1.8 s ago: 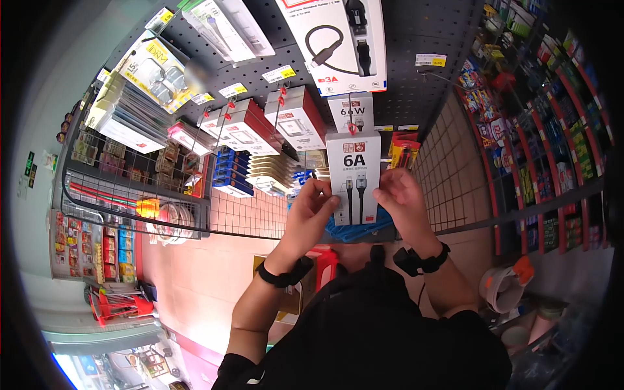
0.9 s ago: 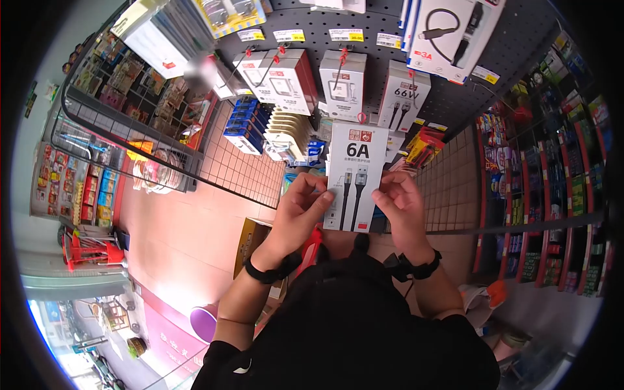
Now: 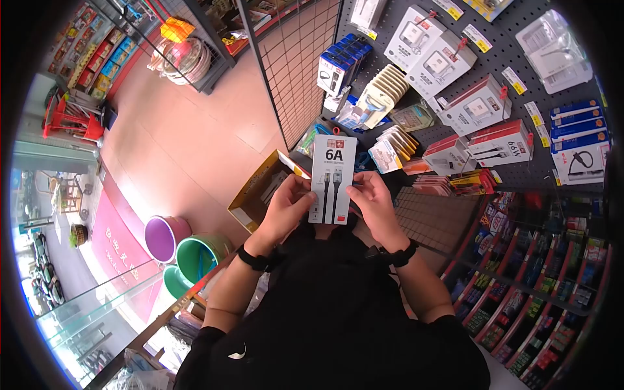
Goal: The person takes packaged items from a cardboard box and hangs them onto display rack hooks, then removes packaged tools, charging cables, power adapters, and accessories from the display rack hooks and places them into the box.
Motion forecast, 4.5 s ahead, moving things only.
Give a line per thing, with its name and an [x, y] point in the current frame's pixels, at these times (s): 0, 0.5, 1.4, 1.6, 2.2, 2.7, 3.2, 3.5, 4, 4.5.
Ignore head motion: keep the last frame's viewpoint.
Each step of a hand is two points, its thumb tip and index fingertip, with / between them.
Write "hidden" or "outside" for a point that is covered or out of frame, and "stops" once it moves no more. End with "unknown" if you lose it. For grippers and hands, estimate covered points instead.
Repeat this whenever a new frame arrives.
white 6A cable box: [332, 179] [292, 190] hidden hidden hidden hidden hidden hidden hidden hidden
white 66W cable box: [500, 148] [500, 148] [500, 148] [500, 148] [500, 148] [500, 148] [501, 162] [505, 169] [510, 189] [512, 201]
left hand: [314, 195]/[311, 188] [281, 202]/[278, 197] [300, 199]/[302, 196] [337, 196]/[340, 192] [466, 181]/[469, 159] [486, 168]/[486, 139] [490, 168]/[490, 155] [494, 174]/[494, 163] [500, 196]/[501, 183] [499, 210]/[500, 194]
right hand: [351, 189]/[354, 181] [307, 186]/[307, 180] [354, 189]/[349, 186] [415, 180]/[409, 176] [504, 183]/[507, 173] [506, 176]/[511, 165] [509, 183]/[511, 177] [512, 191]/[515, 183] [517, 211]/[520, 201] [517, 225]/[522, 213]

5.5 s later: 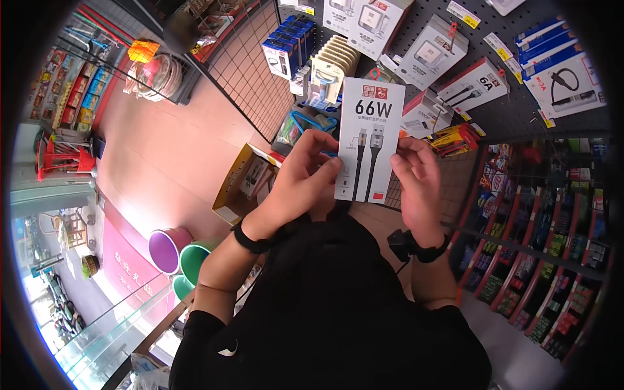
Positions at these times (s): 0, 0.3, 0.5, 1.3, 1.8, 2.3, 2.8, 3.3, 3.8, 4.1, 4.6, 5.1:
white 66W cable box: [369, 140] [316, 140] [289, 143] [252, 175] [254, 185] hidden hidden hidden hidden hidden hidden hidden
white 6A cable box: [475, 88] [475, 88] [475, 88] [475, 88] [475, 88] [475, 88] [475, 88] [475, 88] [470, 90] [478, 107] [484, 113] [484, 112]
left hand: [339, 161]/[336, 146] [292, 164]/[291, 152] [271, 166]/[270, 156] [244, 187]/[242, 181] [246, 200]/[245, 194] [298, 184]/[300, 180] [378, 156]/[380, 151] [441, 120]/[447, 93] [446, 110]/[450, 89] [459, 124]/[459, 110] [468, 125]/[465, 113] [471, 125]/[467, 113]
right hand: [395, 158]/[399, 140] [345, 152]/[349, 135] [317, 150]/[320, 135] [266, 176]/[269, 168] [276, 190]/[277, 184] [362, 165]/[360, 161] [462, 138]/[464, 129] [473, 123]/[482, 108] [473, 121]/[479, 107] [479, 136]/[483, 121] [488, 146]/[492, 129] [488, 145]/[492, 129]

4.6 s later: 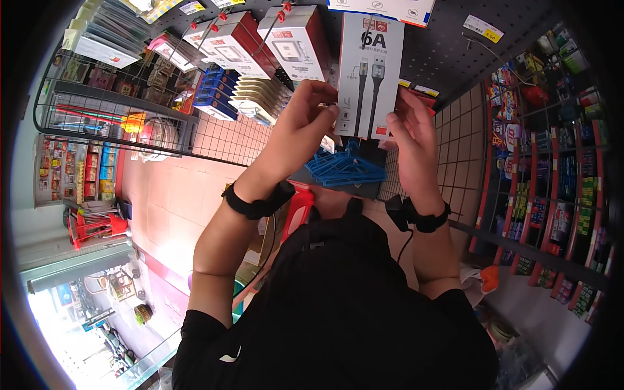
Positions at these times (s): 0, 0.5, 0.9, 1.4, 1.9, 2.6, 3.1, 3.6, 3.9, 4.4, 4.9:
white 6A cable box: [369, 76] [368, 76] [369, 77] [369, 83] [362, 93] [314, 141] [265, 194] [232, 220] [230, 227] [233, 215] [233, 215]
left hand: [337, 108]/[334, 94] [336, 106]/[334, 92] [336, 110]/[334, 95] [332, 117]/[331, 100] [317, 133]/[317, 113] [287, 179]/[288, 151] [257, 219]/[257, 205] [223, 235]/[228, 228] [225, 239]/[230, 235] [236, 238]/[240, 234] [243, 218]/[247, 214]
right hand: [393, 116]/[399, 89] [392, 114]/[397, 88] [395, 117]/[399, 91] [394, 126]/[402, 96] [381, 147]/[394, 109] [338, 185]/[346, 150] [283, 213]/[279, 187] [241, 231]/[242, 223] [232, 226]/[235, 217] [272, 144]/[274, 133] [344, 26]/[358, 12]

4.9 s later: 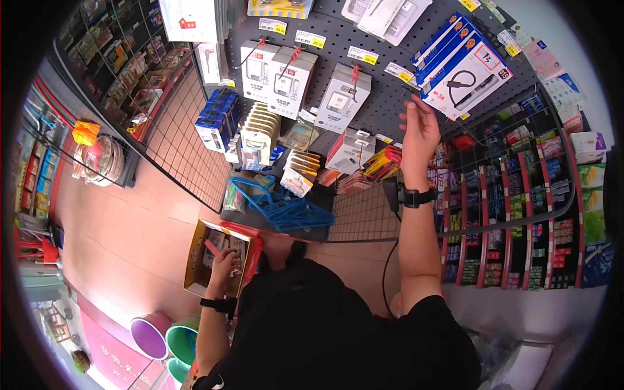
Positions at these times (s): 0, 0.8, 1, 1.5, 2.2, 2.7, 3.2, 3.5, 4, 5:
white and red charger box: [340, 100] [340, 100] [340, 100] [340, 100] [339, 107] [337, 122] [332, 139] [305, 164] [242, 224] [212, 267]
left hand: [234, 254]/[236, 250] [253, 238]/[257, 235] [256, 234]/[259, 231] [307, 149]/[308, 136] [337, 116]/[331, 96] [331, 126]/[326, 112] [325, 141]/[320, 125] [294, 167]/[288, 145] [230, 231]/[221, 216] [204, 274]/[197, 266]
right hand: [412, 106]/[414, 98] [403, 121]/[404, 111] [400, 124]/[409, 109] [359, 121]/[372, 103] [359, 116]/[371, 99] [366, 127]/[373, 112] [368, 148]/[376, 129] [337, 163]/[341, 143] [258, 214]/[254, 197] [218, 267]/[214, 251]

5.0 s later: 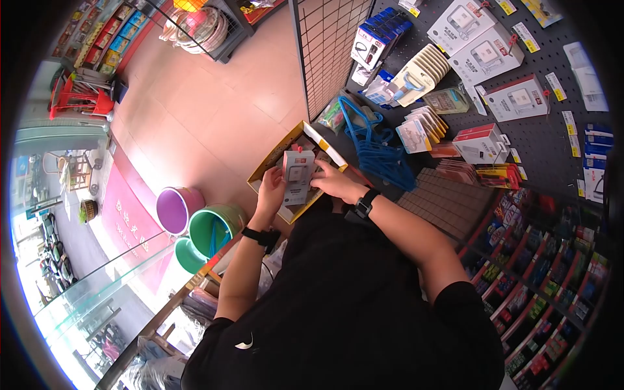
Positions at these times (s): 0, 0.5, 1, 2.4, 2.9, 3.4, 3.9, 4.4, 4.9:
white and red charger box: [518, 99] [518, 99] [518, 99] [522, 126] [485, 142] [353, 170] [299, 188] [311, 180] hidden
left hand: [285, 180]/[281, 168] [321, 173]/[321, 168] [416, 141]/[416, 133] [523, 122]/[525, 110] [472, 139]/[475, 117] [338, 181]/[336, 161] [284, 194]/[276, 176] [316, 180]/[317, 173] [409, 146]/[407, 134]
right hand: [312, 182]/[312, 163] [379, 174]/[374, 170] [498, 141]/[500, 131] [534, 155]/[543, 146] [500, 168]/[511, 153] [373, 189]/[376, 154] [320, 197]/[318, 173] [375, 188]/[372, 179] [470, 139]/[469, 124]

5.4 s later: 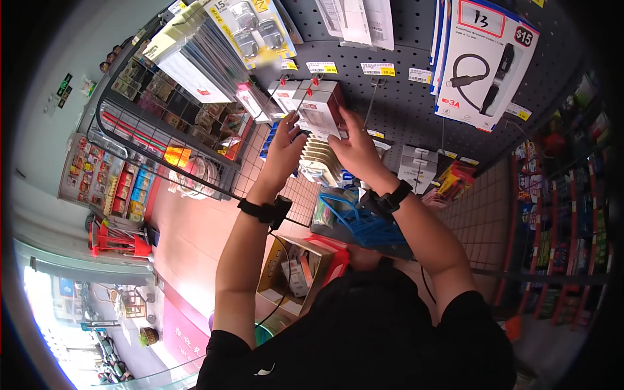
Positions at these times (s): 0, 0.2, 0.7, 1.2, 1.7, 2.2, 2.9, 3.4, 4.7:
white and red charger box: [320, 110] [320, 111] [308, 140] [284, 168] [282, 250] [281, 278] hidden hidden hidden
white and red charger box: hidden hidden [326, 106] [326, 106] [326, 106] [326, 106] [326, 106] [326, 106] [324, 119]
left hand: [305, 137]/[294, 113] [311, 134]/[301, 110] [297, 140]/[288, 126] [278, 178]/[268, 159] [274, 259]/[266, 248] [269, 284]/[255, 273] [285, 257]/[290, 250] [300, 162]/[301, 140] [301, 131]/[292, 116]
right hand: [332, 136]/[340, 106] [333, 134]/[340, 107] [326, 144]/[331, 123] [311, 184]/[313, 159] [295, 252]/[290, 237] [293, 276]/[290, 262] [328, 209]/[325, 206] [331, 132]/[337, 111] [328, 120]/[329, 109]

